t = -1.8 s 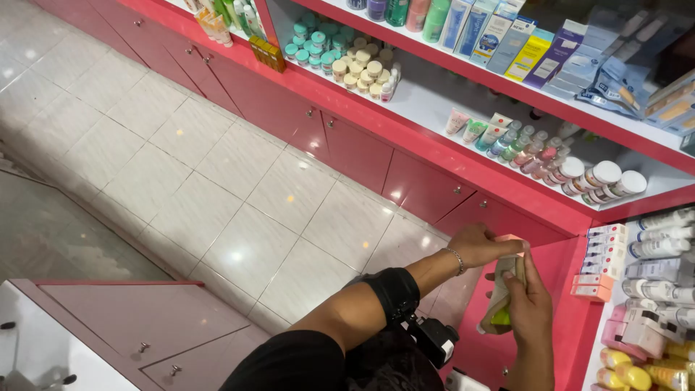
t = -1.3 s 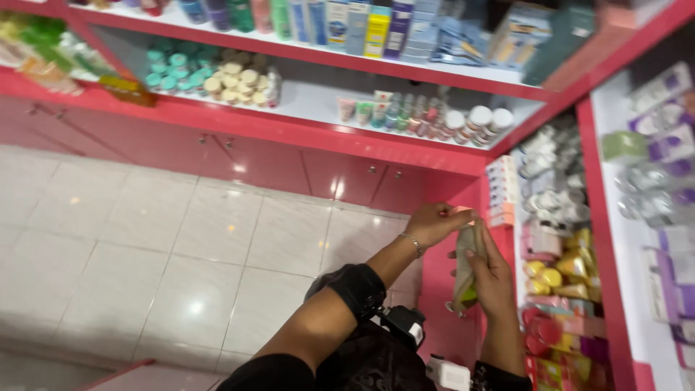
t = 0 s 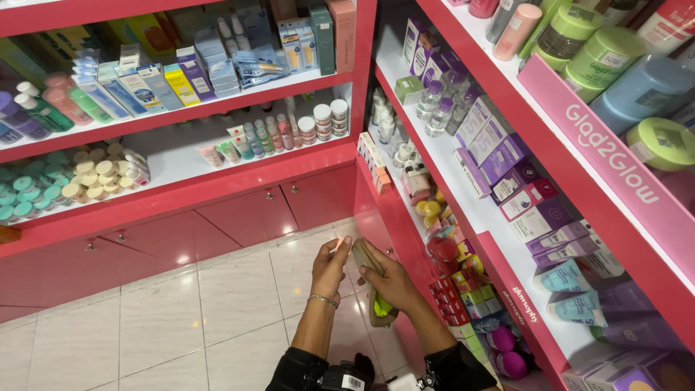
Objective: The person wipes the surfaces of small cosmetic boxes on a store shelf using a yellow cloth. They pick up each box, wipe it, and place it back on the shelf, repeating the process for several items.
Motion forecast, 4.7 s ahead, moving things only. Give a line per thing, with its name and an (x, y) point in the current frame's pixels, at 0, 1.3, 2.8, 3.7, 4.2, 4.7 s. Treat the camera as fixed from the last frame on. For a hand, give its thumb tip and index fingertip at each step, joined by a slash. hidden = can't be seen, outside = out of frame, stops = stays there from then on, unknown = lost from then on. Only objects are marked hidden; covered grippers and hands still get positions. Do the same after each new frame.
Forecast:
yellow and tan cloth: (376, 287) (389, 291) (385, 295) (383, 289) (377, 275) (362, 225)
small peach cosmetic box: (342, 244) (360, 247) (355, 250) (351, 247) (346, 228) (368, 180)
left hand: (348, 240)/(344, 243) (367, 241)/(355, 248) (363, 245)/(353, 252) (359, 242)/(350, 248) (351, 224)/(344, 231) (374, 180)/(368, 179)
right hand: (363, 271)/(362, 239) (376, 272)/(375, 239) (373, 274)/(372, 241) (370, 270)/(368, 237) (364, 253)/(362, 220) (367, 200)/(384, 179)

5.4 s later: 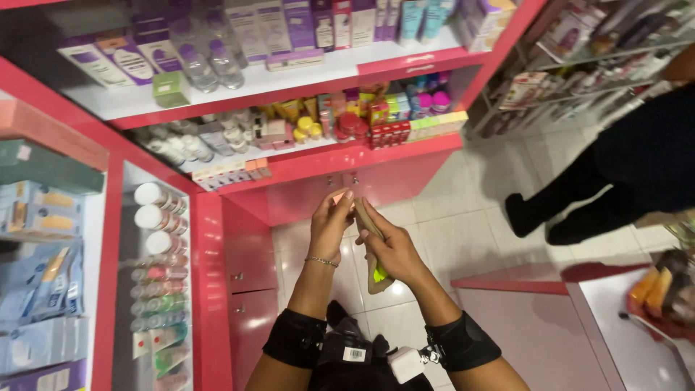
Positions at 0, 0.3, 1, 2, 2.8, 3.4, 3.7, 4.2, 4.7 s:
yellow and tan cloth: (374, 250) (413, 272) (426, 220) (426, 155) (412, 170) (422, 170) (423, 170) (418, 169) (414, 165)
small peach cosmetic box: (343, 201) (386, 217) (402, 179) (403, 116) (388, 128) (394, 137) (397, 138) (396, 134) (385, 132)
left hand: (347, 196)/(348, 192) (394, 210)/(389, 209) (409, 171)/(392, 176) (409, 106)/(399, 116) (395, 117)/(379, 127) (400, 129)/(389, 129) (404, 131)/(389, 129) (403, 128)/(389, 123) (386, 115)/(383, 126)
right hand: (363, 233)/(364, 197) (405, 252)/(411, 217) (418, 201)/(421, 170) (417, 136)/(414, 111) (403, 151)/(401, 124) (411, 152)/(406, 124) (415, 152)/(406, 126) (408, 151)/(403, 125) (406, 153)/(404, 120)

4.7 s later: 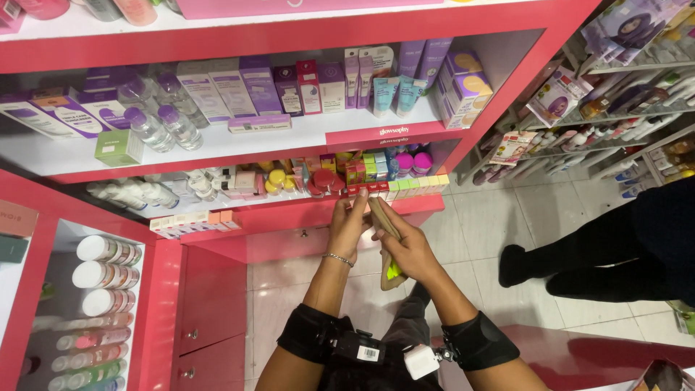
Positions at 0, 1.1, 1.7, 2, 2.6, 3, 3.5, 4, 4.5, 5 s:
small peach cosmetic box: (362, 206) (352, 203) (360, 207) (361, 209) (362, 211) (370, 215) (368, 213) (370, 221) (375, 231) (380, 228)
left hand: (362, 191)/(361, 197) (341, 187)/(354, 186) (359, 195)/(366, 203) (358, 195)/(362, 207) (358, 200)/(363, 200) (370, 207)/(370, 199) (367, 205)/(365, 203) (369, 215)/(360, 207) (376, 226)/(359, 207) (380, 223)/(368, 209)
right hand: (380, 234)/(380, 199) (374, 237)/(370, 199) (379, 229)/(383, 219) (375, 230)/(382, 221) (386, 224)/(385, 216) (386, 216)/(382, 217) (378, 215)/(379, 217) (390, 220)/(394, 206) (378, 243)/(374, 216) (376, 239)/(382, 207)

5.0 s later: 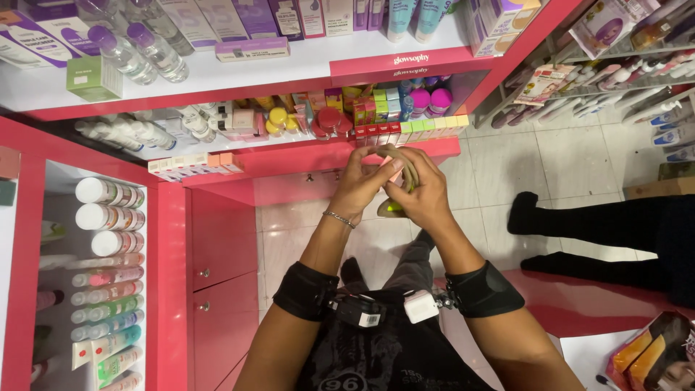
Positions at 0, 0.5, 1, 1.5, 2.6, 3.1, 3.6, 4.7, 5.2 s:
yellow and tan cloth: (399, 187) (398, 186) (409, 180) (412, 192) (427, 191) (421, 193) (446, 215) (467, 202) (463, 210)
small peach cosmetic box: (392, 171) (386, 148) (388, 151) (396, 155) (412, 167) (386, 160) (346, 167) (352, 143) (355, 137)
left hand: (393, 164)/(380, 149) (385, 152)/(379, 144) (383, 154)/(380, 140) (386, 151)/(390, 151) (407, 154)/(409, 168) (374, 141)/(388, 145) (344, 160)/(346, 163) (358, 144)/(345, 151) (360, 140)/(353, 144)
right hand: (386, 182)/(395, 147) (388, 172)/(399, 140) (409, 168)/(406, 136) (406, 172)/(404, 146) (413, 176)/(414, 145) (417, 163)/(423, 154) (440, 193)/(440, 187) (460, 183)/(460, 180) (457, 188)/(457, 186)

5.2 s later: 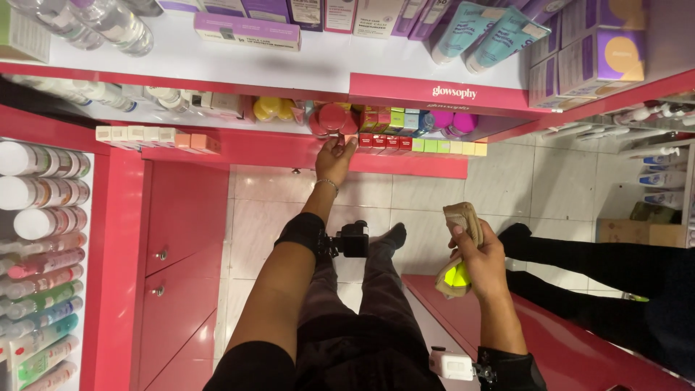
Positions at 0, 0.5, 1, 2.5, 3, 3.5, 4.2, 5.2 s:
yellow and tan cloth: (458, 252) (459, 255) (445, 267) (402, 336) (379, 369) outside outside (405, 388)
small peach cosmetic box: (203, 142) (203, 142) (203, 142) (313, 297) (352, 349) (355, 361) (364, 355) (381, 337)
left hand: (355, 140)/(345, 141) (359, 142)/(348, 141) (269, 165)/(260, 151) (319, 291)/(315, 275) (352, 328)/(355, 310) (358, 349)/(357, 319) (370, 343)/(366, 317) (384, 320)/(385, 301)
right hand: (456, 228)/(456, 222) (454, 232)/(453, 228) (441, 244)/(440, 235) (397, 323)/(400, 295) (363, 354)/(362, 323) (368, 383)/(365, 345) (377, 372)/(371, 336) (404, 368)/(401, 329)

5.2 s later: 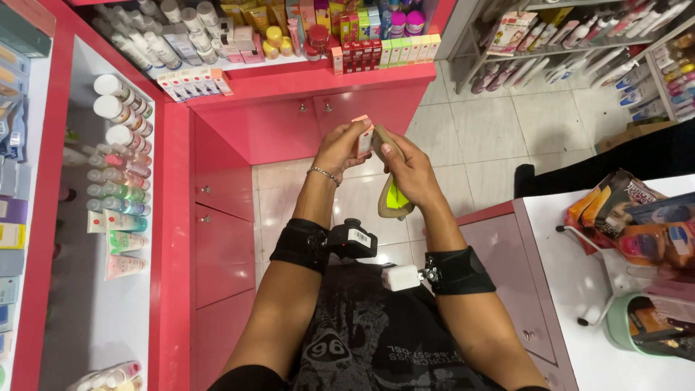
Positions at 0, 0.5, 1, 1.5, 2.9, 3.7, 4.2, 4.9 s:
yellow and tan cloth: (393, 178) (387, 183) (386, 187) (369, 196) (371, 190) (384, 187) (406, 194) (421, 199)
small peach cosmetic box: (364, 133) (358, 136) (358, 144) (343, 153) (347, 144) (365, 144) (403, 150) (429, 159)
left hand: (364, 120)/(368, 129) (361, 123)/(364, 126) (363, 135)/(366, 146) (347, 145)/(339, 156) (353, 135)/(357, 143) (372, 138)/(370, 157) (412, 143)/(409, 158) (436, 146)/(428, 166)
right hand: (384, 147)/(379, 130) (378, 151)/(375, 134) (374, 157)/(372, 135) (355, 165)/(352, 146) (362, 155)/(357, 136) (378, 158)/(375, 136) (404, 170)/(421, 138) (425, 170)/(441, 144)

